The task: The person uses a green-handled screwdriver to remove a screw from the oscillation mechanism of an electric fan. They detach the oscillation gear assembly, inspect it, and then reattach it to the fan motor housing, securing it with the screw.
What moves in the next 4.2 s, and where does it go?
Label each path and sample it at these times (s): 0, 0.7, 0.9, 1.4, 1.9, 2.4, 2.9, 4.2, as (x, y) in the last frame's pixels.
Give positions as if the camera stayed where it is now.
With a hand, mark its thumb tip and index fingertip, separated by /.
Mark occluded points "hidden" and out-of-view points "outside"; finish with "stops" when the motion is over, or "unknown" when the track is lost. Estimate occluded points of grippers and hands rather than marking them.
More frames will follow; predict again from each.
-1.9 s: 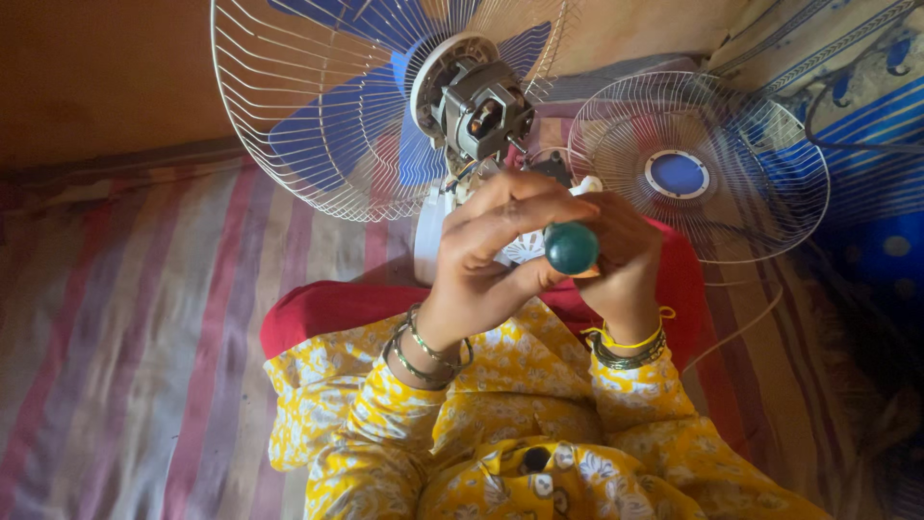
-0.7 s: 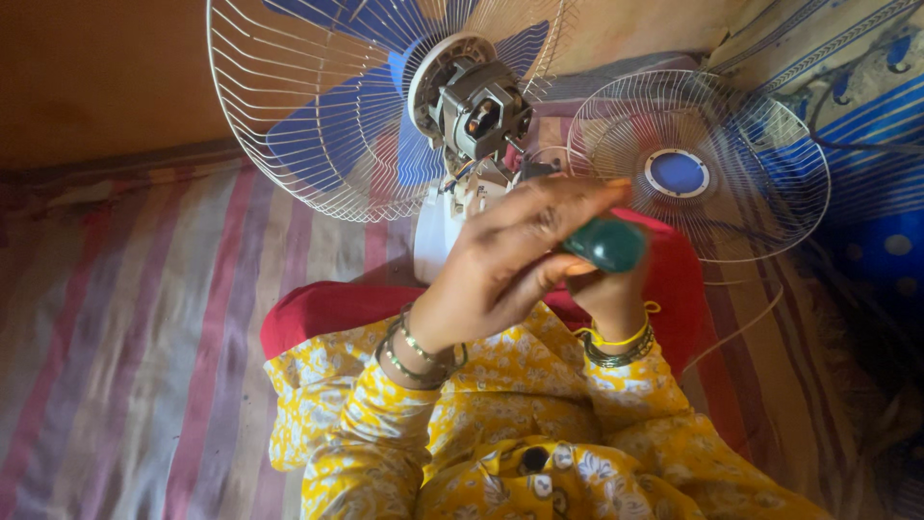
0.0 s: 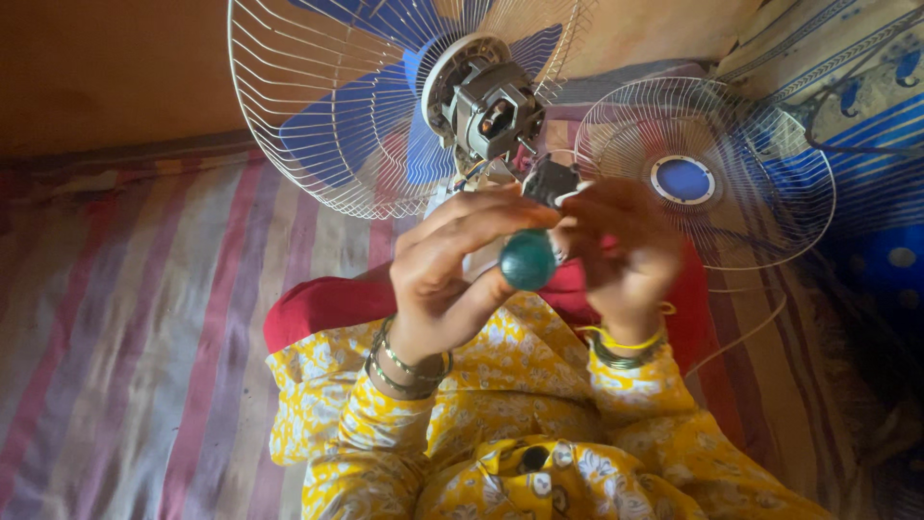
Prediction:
green-handled screwdriver: (528, 257) (423, 243) (442, 250) (453, 228) (459, 217) (462, 216) (465, 207) (511, 122)
oscillation gear shaft with black cover plate: (549, 182) (522, 199) (523, 196) (527, 195) (527, 196) (527, 195) (525, 195) hidden
left hand: (524, 280)/(526, 227) (452, 254)/(406, 220) (474, 262)/(436, 221) (487, 240)/(449, 201) (492, 232)/(461, 193) (490, 233)/(467, 195) (494, 226)/(477, 191) (545, 152)/(494, 116)
right hand: (562, 225)/(572, 207) (546, 216)/(535, 194) (560, 209)/(554, 192) (563, 204)/(558, 187) (564, 204)/(558, 188) (563, 204)/(560, 189) (565, 204)/(560, 189) (507, 195)/(503, 174)

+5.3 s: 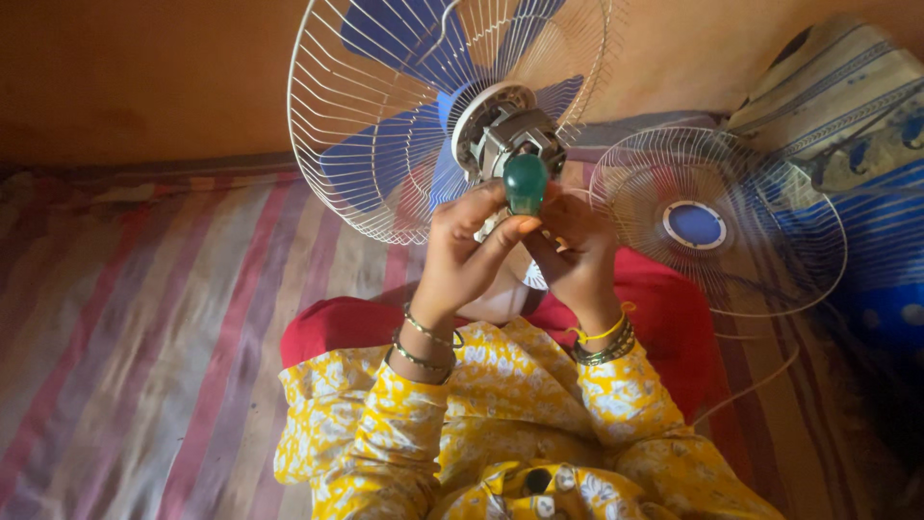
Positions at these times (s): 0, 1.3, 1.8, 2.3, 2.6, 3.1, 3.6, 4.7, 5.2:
green-handled screwdriver: (525, 185) (530, 197) (550, 195) (545, 194) (551, 199) (549, 205) (557, 199) (581, 192) (570, 199)
left hand: (538, 224)/(541, 190) (549, 234)/(531, 197) (542, 235)/(535, 194) (545, 235)/(534, 192) (543, 243)/(536, 202) (534, 242)/(546, 197) (531, 239)/(539, 199) (569, 234)/(567, 196) (545, 232)/(556, 200)
right hand: (522, 224)/(522, 215) (528, 232)/(523, 222) (529, 228)/(525, 213) (530, 228)/(525, 215) (532, 229)/(526, 219) (534, 231)/(528, 219) (535, 230)/(533, 221) (548, 230)/(542, 229) (544, 232)/(541, 233)

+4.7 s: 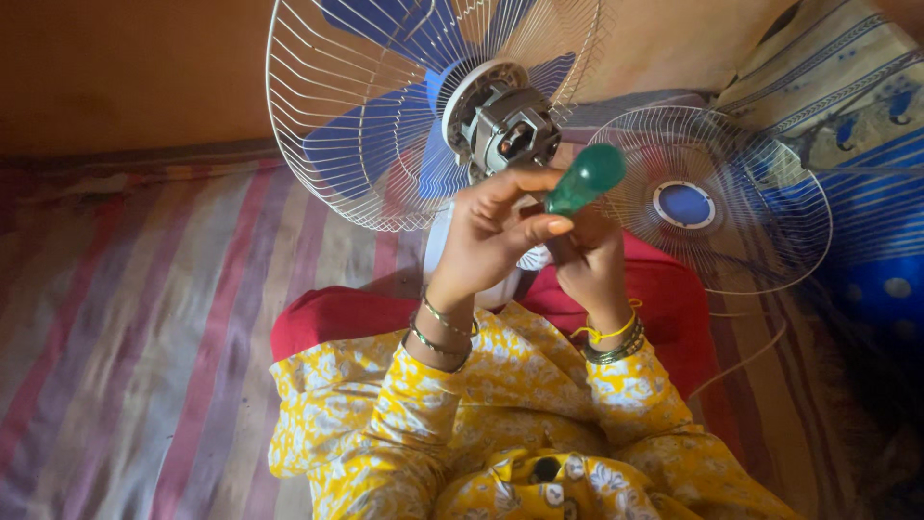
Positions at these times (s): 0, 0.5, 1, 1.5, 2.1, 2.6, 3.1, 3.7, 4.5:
green-handled screwdriver: (580, 182) (569, 191) (612, 171) (640, 190) (679, 282) (524, 333) (508, 339) (691, 213) (596, 226)
oscillation gear shaft with black cover plate: hidden hidden (540, 224) (538, 227) (531, 215) (531, 215) (531, 215) (546, 215) (521, 223)
small metal screw: hidden hidden hidden (517, 221) (465, 199) hidden hidden hidden hidden
left hand: (568, 226)/(565, 187) (544, 226)/(555, 191) (522, 220)/(529, 184) (527, 229)/(519, 217) (456, 196)/(465, 210) (369, 252)/(373, 253) (383, 255)/(390, 256) (556, 235)/(549, 206) (534, 260)/(520, 198)
right hand: (544, 221)/(537, 220) (540, 223)/(537, 224) (551, 216)/(543, 211) (553, 211)/(541, 200) (620, 242)/(619, 221) (464, 297)/(459, 293) (455, 300)/(454, 295) (653, 207)/(616, 229) (539, 262)/(553, 212)

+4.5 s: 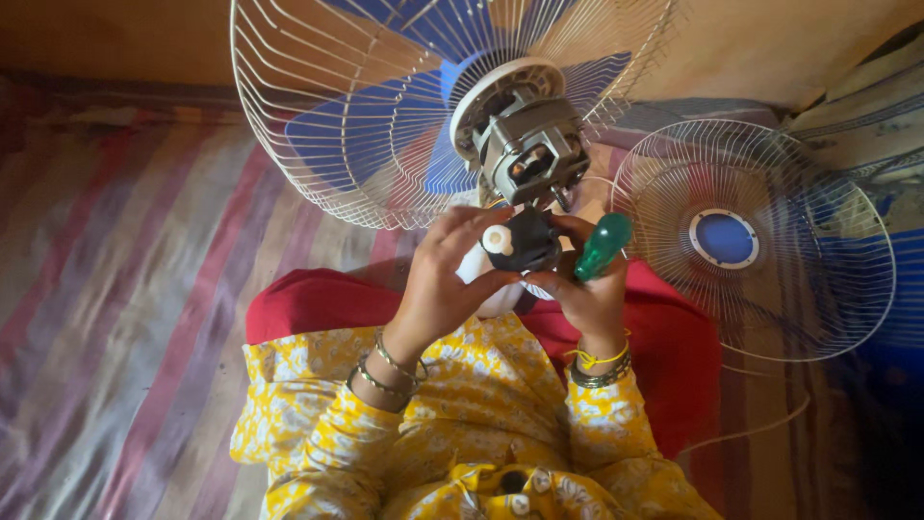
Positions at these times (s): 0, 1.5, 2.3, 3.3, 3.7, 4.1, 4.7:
green-handled screwdriver: (601, 248) (593, 255) (565, 287) (548, 289) (573, 296) (628, 353) (561, 340)
oscillation gear shaft with black cover plate: (508, 241) (499, 233) (503, 241) (496, 232) (443, 217) (403, 247) (414, 268)
left hand: (519, 282)/(513, 212) (505, 279)/(490, 199) (530, 283)/(484, 208) (515, 275)/(480, 205) (409, 220)/(420, 182) (342, 229)/(380, 215) (364, 248)/(406, 226)
right hand: (529, 277)/(556, 223) (521, 270)/(558, 221) (518, 265)/(567, 236) (522, 263)/(548, 238) (521, 270)/(553, 236) (546, 314)/(562, 303) (503, 347)/(527, 332)

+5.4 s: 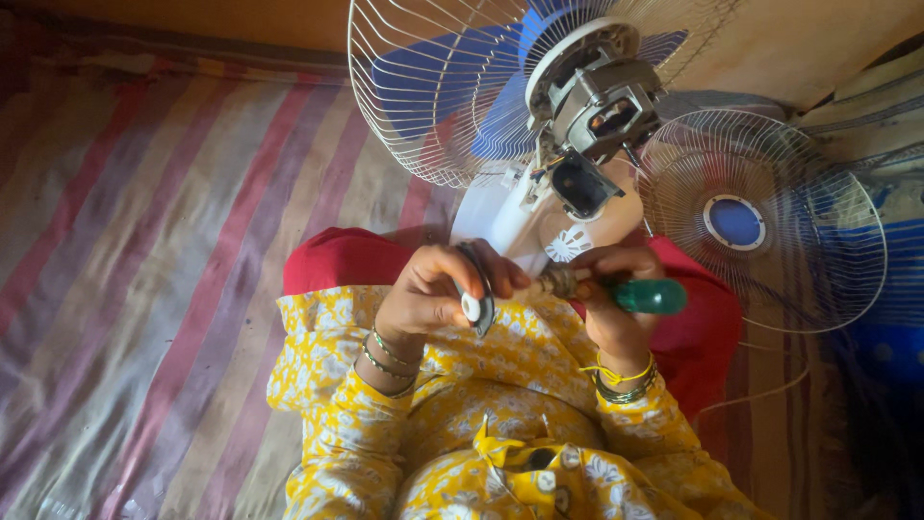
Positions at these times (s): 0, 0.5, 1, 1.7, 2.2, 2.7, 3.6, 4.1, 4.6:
green-handled screwdriver: (644, 296) (656, 316) (630, 287) (602, 270) (584, 262) (595, 268) (688, 275) (686, 270) (682, 268)
oscillation gear shaft with black cover plate: (511, 292) (509, 275) (520, 230) (533, 201) (543, 208) (547, 201) (605, 257) stops
left hand: (461, 320)/(472, 298) (455, 289)/(471, 274) (473, 260)/(488, 186) (557, 275)/(564, 239) (543, 263)/(553, 251) (536, 259)/(540, 245) (559, 297)/(572, 288) (561, 309)/(583, 278) (559, 303)/(579, 278)
right hand: (583, 290)/(605, 265) (584, 288)/(604, 278) (569, 271)/(586, 261) (573, 262)/(572, 259) (561, 262)/(546, 256) (561, 263)/(559, 260) (627, 259)/(645, 212) stops

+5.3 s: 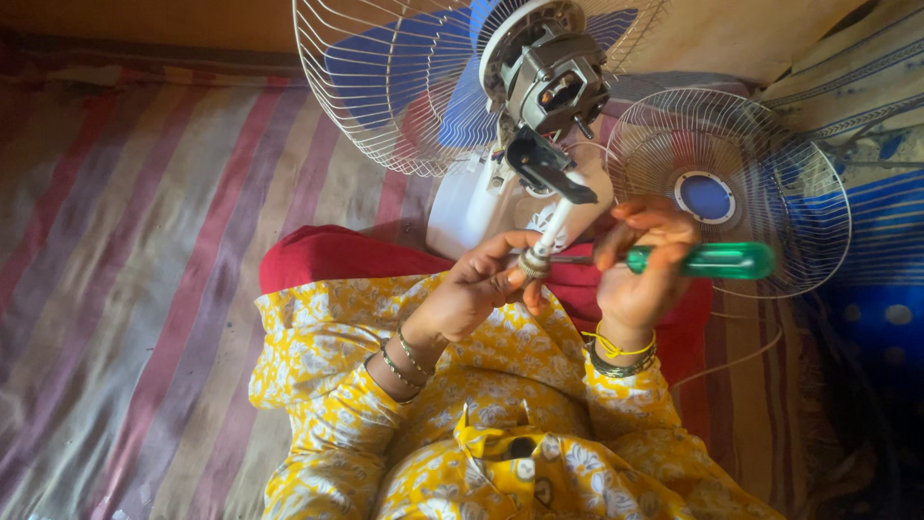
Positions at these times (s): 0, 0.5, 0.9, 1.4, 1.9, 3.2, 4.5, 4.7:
green-handled screwdriver: (671, 260) (699, 291) (669, 332) (657, 347) (643, 338) (660, 306) (665, 291) (662, 286)
oscillation gear shaft with black cover plate: (557, 217) (504, 190) (502, 192) (504, 193) (492, 180) (483, 169) (585, 249) (586, 248)
left hand: (523, 273)/(544, 244) (497, 247)/(498, 213) (497, 246)/(496, 213) (490, 242)/(486, 214) (481, 237)/(474, 203) (473, 232)/(476, 198) (523, 274)/(515, 227) (537, 296)/(544, 240)
right hand: (684, 255)/(639, 223) (776, 331)/(703, 272) (700, 382)/(662, 304) (676, 394)/(647, 315) (631, 347)/(615, 307) (657, 307)/(630, 288) (589, 260)/(587, 237) (593, 253)/(586, 239)

